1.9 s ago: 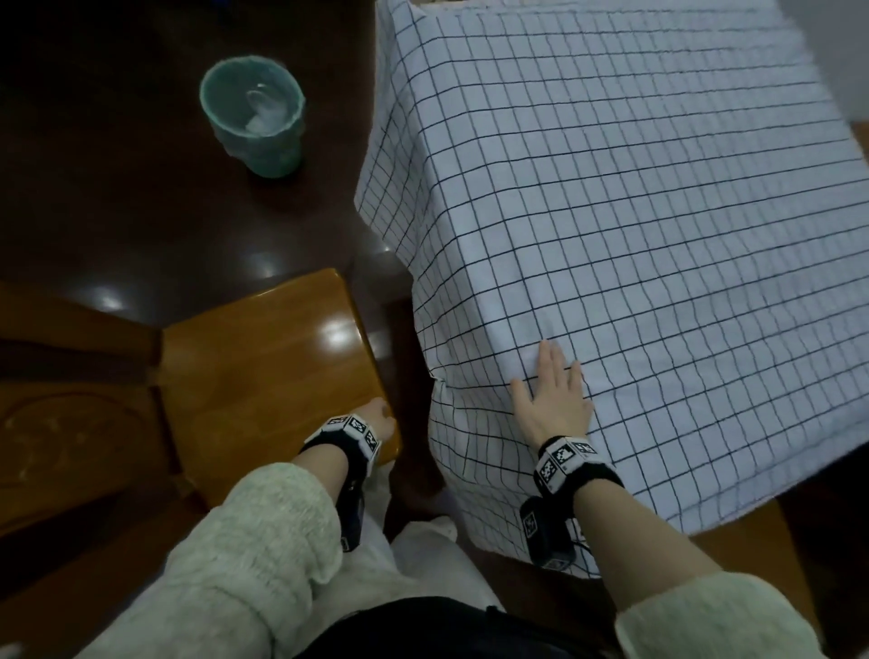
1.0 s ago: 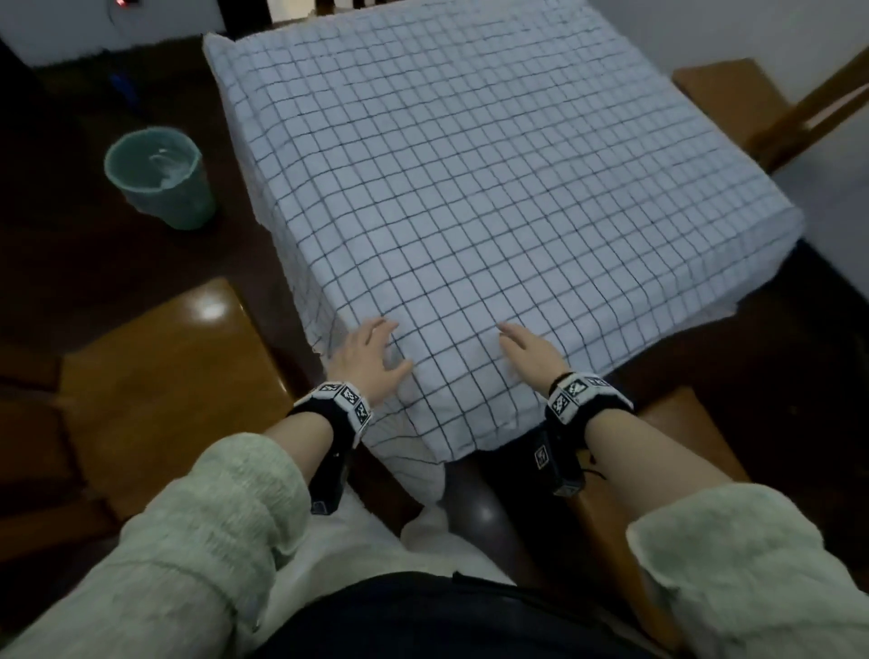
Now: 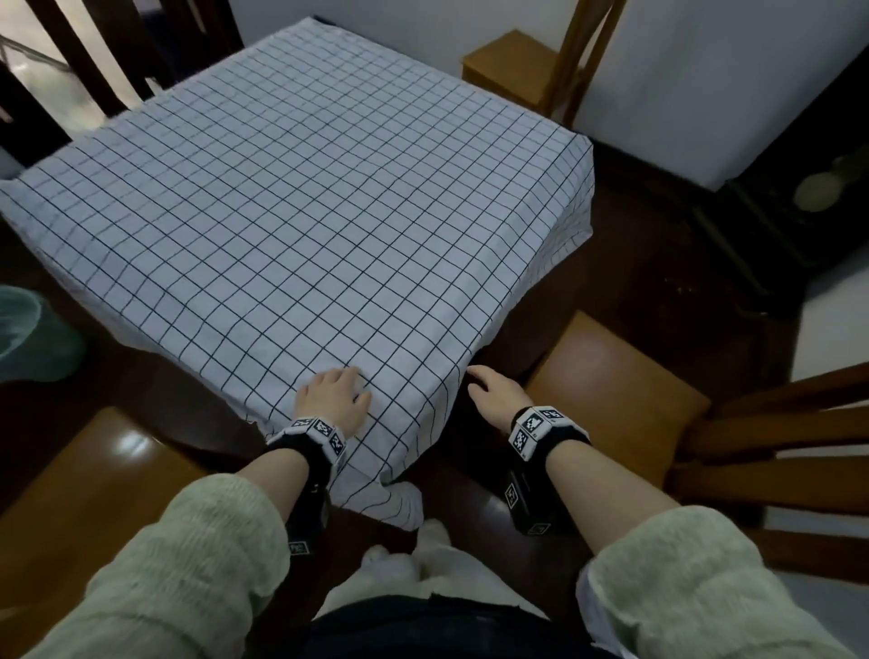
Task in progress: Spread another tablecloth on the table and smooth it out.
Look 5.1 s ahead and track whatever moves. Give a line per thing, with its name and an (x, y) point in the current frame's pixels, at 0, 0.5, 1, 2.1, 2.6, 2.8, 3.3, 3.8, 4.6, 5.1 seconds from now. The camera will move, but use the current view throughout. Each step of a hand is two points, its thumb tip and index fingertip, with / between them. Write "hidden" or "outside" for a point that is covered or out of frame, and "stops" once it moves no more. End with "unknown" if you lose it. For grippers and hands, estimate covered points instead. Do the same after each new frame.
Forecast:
white grid-pattern tablecloth: (319, 197) (335, 182) (346, 175) (343, 173) (340, 176) (340, 184) (330, 204) (320, 234) (334, 238) (309, 237)
left hand: (366, 387)/(359, 364) (399, 365)/(375, 325) (408, 348)/(385, 318) (390, 336)/(386, 313) (371, 341)/(358, 312) (365, 361)/(347, 330) (338, 410)/(329, 378) (292, 503)/(291, 477) (294, 569)/(280, 553) (274, 541)/(267, 524)
right hand: (471, 381)/(467, 364) (440, 318)/(441, 296) (459, 294)/(459, 275) (453, 286)/(455, 271) (449, 295)/(444, 269) (451, 310)/(439, 288) (461, 363)/(452, 345) (473, 474)/(462, 451) (378, 458)/(359, 419) (349, 430)/(328, 397)

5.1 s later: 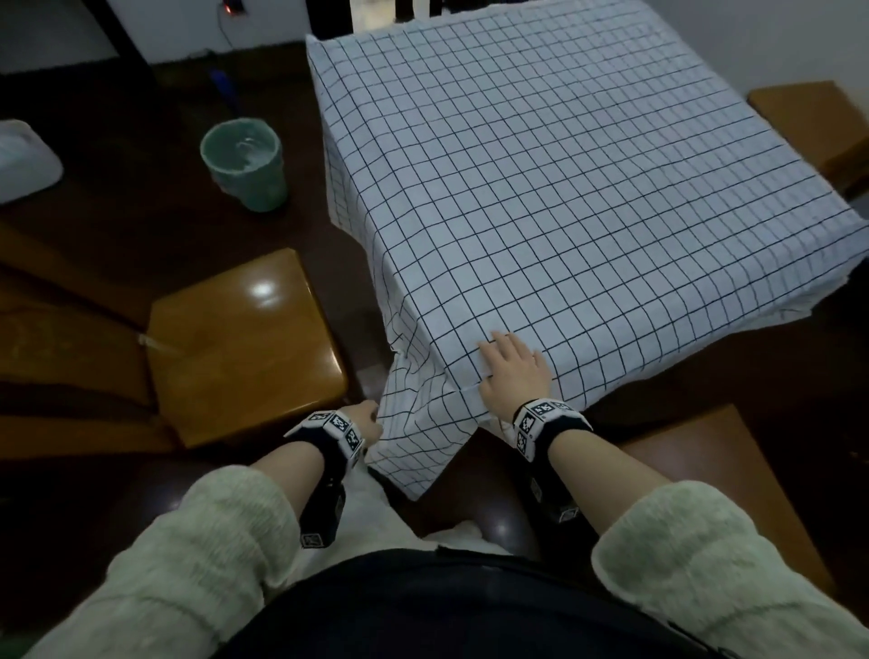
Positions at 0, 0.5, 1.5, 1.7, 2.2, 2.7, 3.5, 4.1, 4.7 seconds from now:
white grid-pattern tablecloth: (557, 190) (499, 170) (514, 152) (544, 152) (633, 208) (636, 199) (569, 158) (531, 154) (553, 172)
left hand: (377, 421)/(373, 406) (318, 353)/(327, 342) (402, 318)/(409, 303) (483, 360)/(497, 319) (562, 411)/(580, 350) (535, 408)/(567, 339) (494, 344)/(502, 316) (455, 363)/(472, 326) (385, 449)/(390, 415)
right hand: (485, 375)/(481, 337) (458, 355)/(483, 314) (467, 372)/(464, 339) (543, 402)/(549, 373) (662, 503)/(657, 478) (654, 466)/(644, 444) (559, 384)/(560, 359) (529, 379)/(541, 350) (466, 446)/(458, 419)

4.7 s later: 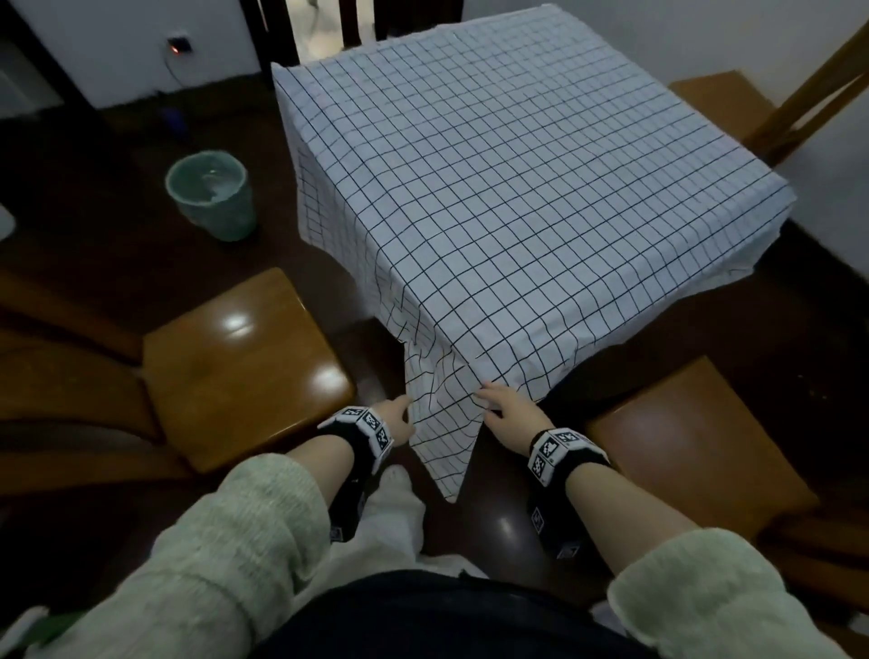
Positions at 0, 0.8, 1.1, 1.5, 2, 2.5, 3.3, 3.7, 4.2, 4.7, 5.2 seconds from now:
left hand: (411, 425)/(408, 396) (301, 517)/(305, 509) (203, 579)/(209, 579) (173, 618)/(150, 622) outside outside/(50, 654) outside outside outside outside (84, 85)/(96, 98)
right hand: (485, 408)/(473, 387) (415, 525)/(414, 515) (288, 621)/(291, 605) outside outside outside outside outside outside outside (116, 125)/(130, 138)

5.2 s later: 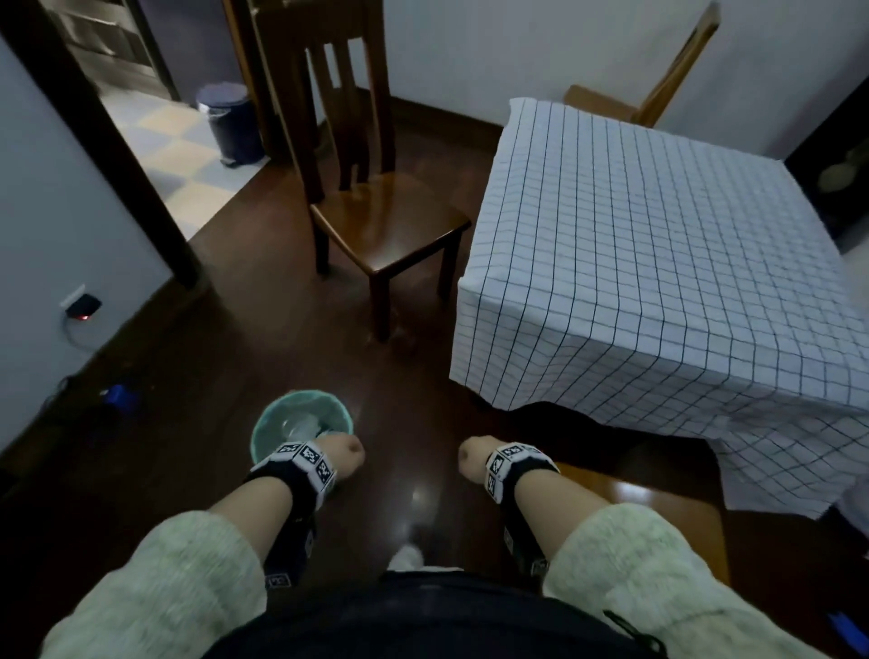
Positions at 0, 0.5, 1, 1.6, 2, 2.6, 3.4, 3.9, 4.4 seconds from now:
white grid-pattern tablecloth: (652, 251) (652, 251) (652, 251) (652, 251) (652, 251) (631, 249) (633, 229) (623, 219) (602, 212)
left hand: (359, 452)/(361, 455) (420, 294)/(418, 301) (467, 234)/(462, 242) (487, 210)/(477, 211) (477, 189)/(473, 202) (498, 181)/(483, 184) (497, 182)/(486, 182) (481, 183)/(471, 182) (457, 191)/(447, 190)
right hand: (466, 465)/(466, 465) (497, 285)/(492, 270) (523, 243)/(529, 231) (498, 213)/(497, 207) (474, 214)/(458, 224) (489, 231)/(470, 231) (486, 239)/(471, 232) (469, 245)/(457, 241) (439, 250)/(428, 245)

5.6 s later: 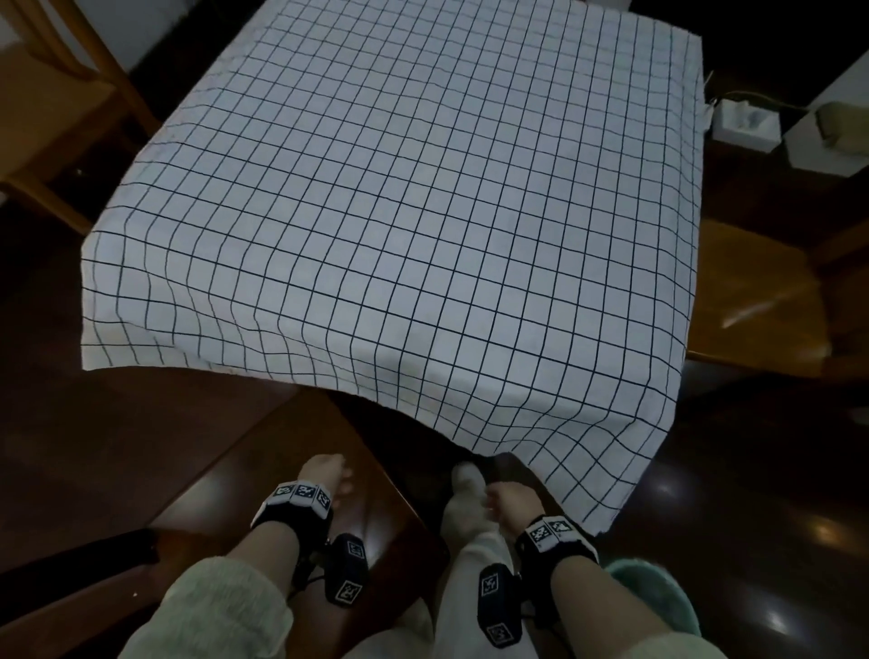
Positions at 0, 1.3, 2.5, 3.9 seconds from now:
white grid-pattern tablecloth: (434, 197) (424, 170) (453, 178) (453, 178)
left hand: (342, 458)/(349, 466) (363, 345)/(364, 362) (375, 438)/(375, 434) (698, 305)/(692, 308)
right hand: (489, 493)/(483, 498) (520, 394)/(515, 401) (552, 454)/(544, 460) (784, 350)/(762, 354)

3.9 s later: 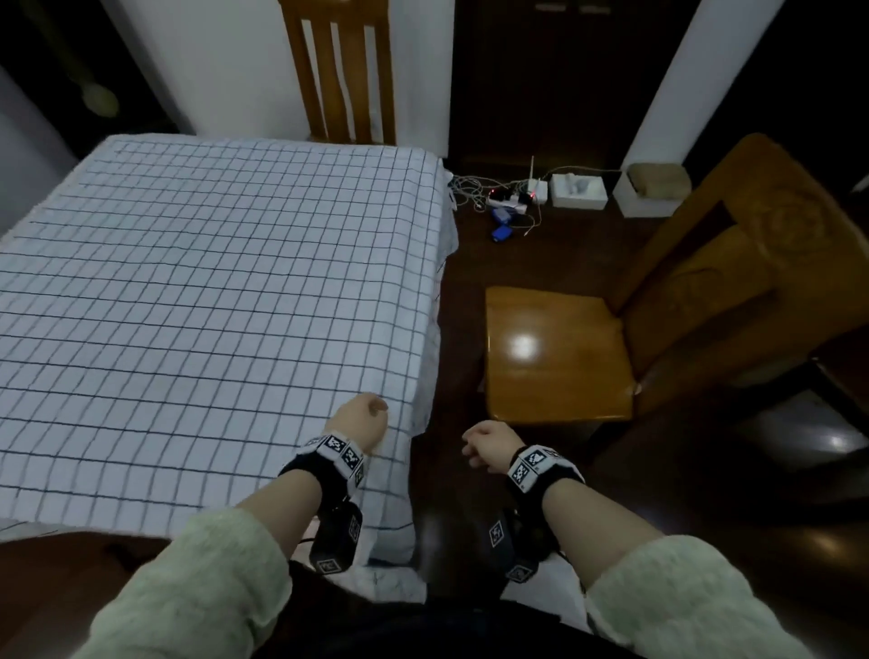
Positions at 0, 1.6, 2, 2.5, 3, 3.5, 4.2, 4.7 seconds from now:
right hand: (469, 433)/(462, 439) (834, 327)/(822, 334) (791, 297)/(785, 305) unknown

